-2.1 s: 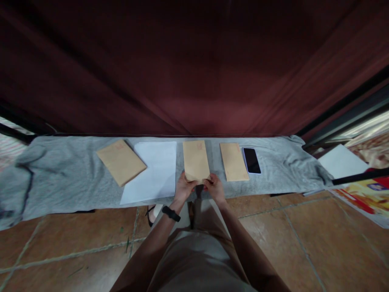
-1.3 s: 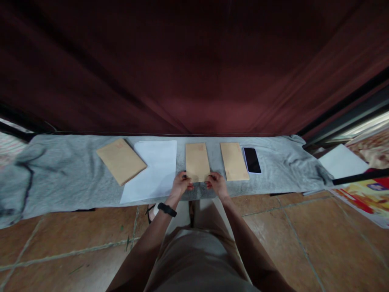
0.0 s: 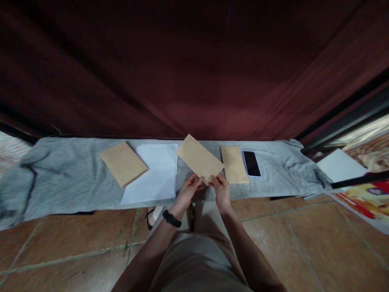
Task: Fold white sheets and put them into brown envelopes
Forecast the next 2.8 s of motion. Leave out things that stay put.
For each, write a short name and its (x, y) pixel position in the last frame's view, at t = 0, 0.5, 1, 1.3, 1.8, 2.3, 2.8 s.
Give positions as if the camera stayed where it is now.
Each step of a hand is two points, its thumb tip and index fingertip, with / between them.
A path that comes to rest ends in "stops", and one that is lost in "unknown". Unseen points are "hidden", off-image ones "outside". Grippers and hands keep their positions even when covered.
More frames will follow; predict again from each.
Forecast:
brown envelope: (200, 159) (198, 164) (202, 166) (207, 165) (234, 161) stops
left hand: (203, 179)/(201, 176) (201, 182)/(198, 178) (200, 182)/(197, 177) (206, 187)/(203, 176) (228, 180)/(228, 172) stops
right hand: (212, 176)/(212, 177) (209, 182)/(211, 183) (212, 183)/(216, 188) (217, 182)/(219, 185) (245, 177)/(246, 175) stops

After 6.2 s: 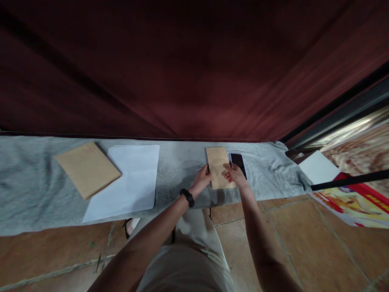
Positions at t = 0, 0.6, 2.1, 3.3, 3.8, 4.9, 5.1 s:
white paper sheet: (128, 179) (128, 179) (126, 179) (169, 178) (183, 176) stops
right hand: (224, 166)/(225, 166) (185, 196)/(179, 190) (182, 197)/(178, 190) (191, 185)/(189, 183) (202, 181)/(199, 183) (183, 190)/(183, 179) (184, 190)/(183, 180)

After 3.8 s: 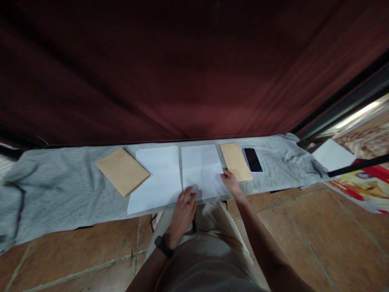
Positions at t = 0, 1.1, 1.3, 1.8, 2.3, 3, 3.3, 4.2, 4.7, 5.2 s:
left hand: (193, 203)/(198, 196) (198, 190)/(199, 182) (204, 177)/(203, 168) (199, 173)/(194, 164) (197, 174)/(193, 165) (198, 175)/(193, 164) (198, 175)/(193, 166) (198, 175)/(193, 165) (201, 180)/(197, 168) (207, 190)/(200, 177)
right hand: (221, 175)/(219, 177) (205, 183)/(204, 174) (205, 184)/(204, 175) (206, 182)/(205, 173) (201, 170)/(198, 162) (200, 156)/(198, 150) (193, 167)/(189, 162) (190, 160)/(187, 154) (196, 164)/(193, 157) (202, 169)/(201, 161)

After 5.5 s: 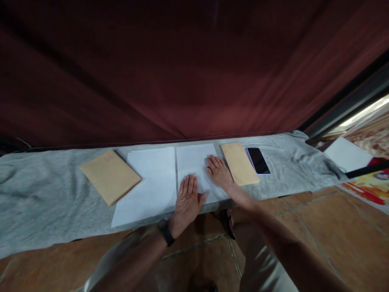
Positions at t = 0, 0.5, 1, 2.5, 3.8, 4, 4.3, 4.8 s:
left hand: (204, 193)/(197, 177) (197, 180)/(193, 167) (195, 181)/(190, 168) (193, 199)/(199, 197) (184, 170)/(180, 175) (185, 178)/(186, 177) (182, 199)/(189, 193) (186, 188)/(184, 192)
right hand: (207, 169)/(206, 160) (205, 185)/(203, 174) (205, 205)/(201, 188) (223, 195)/(208, 188) (219, 163)/(223, 168) (219, 170)/(218, 172) (224, 190)/(219, 189) (220, 183)/(221, 187)

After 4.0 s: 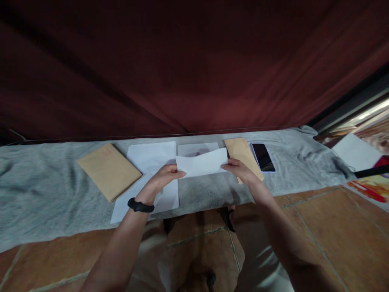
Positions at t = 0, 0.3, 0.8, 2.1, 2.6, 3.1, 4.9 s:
white paper sheet: (202, 166) (204, 175) (203, 173) (202, 166) (202, 166) (203, 166) (204, 174)
left hand: (186, 175)/(188, 174) (184, 196)/(191, 190) (188, 185)/(186, 189) unknown
right hand: (222, 168)/(221, 169) (227, 189)/(222, 187) (223, 180)/(224, 185) (209, 165)/(207, 152) (199, 184)/(195, 174) (212, 164)/(213, 153) unknown

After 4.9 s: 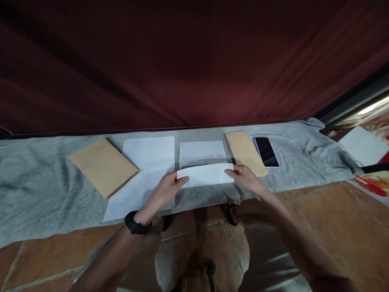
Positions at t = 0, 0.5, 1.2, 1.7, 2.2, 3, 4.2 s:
left hand: (188, 178)/(189, 179) (186, 166)/(183, 170) (185, 163)/(181, 161) (187, 164)/(184, 162) (187, 212)/(198, 196) (189, 202)/(196, 201) (190, 169)/(185, 175)

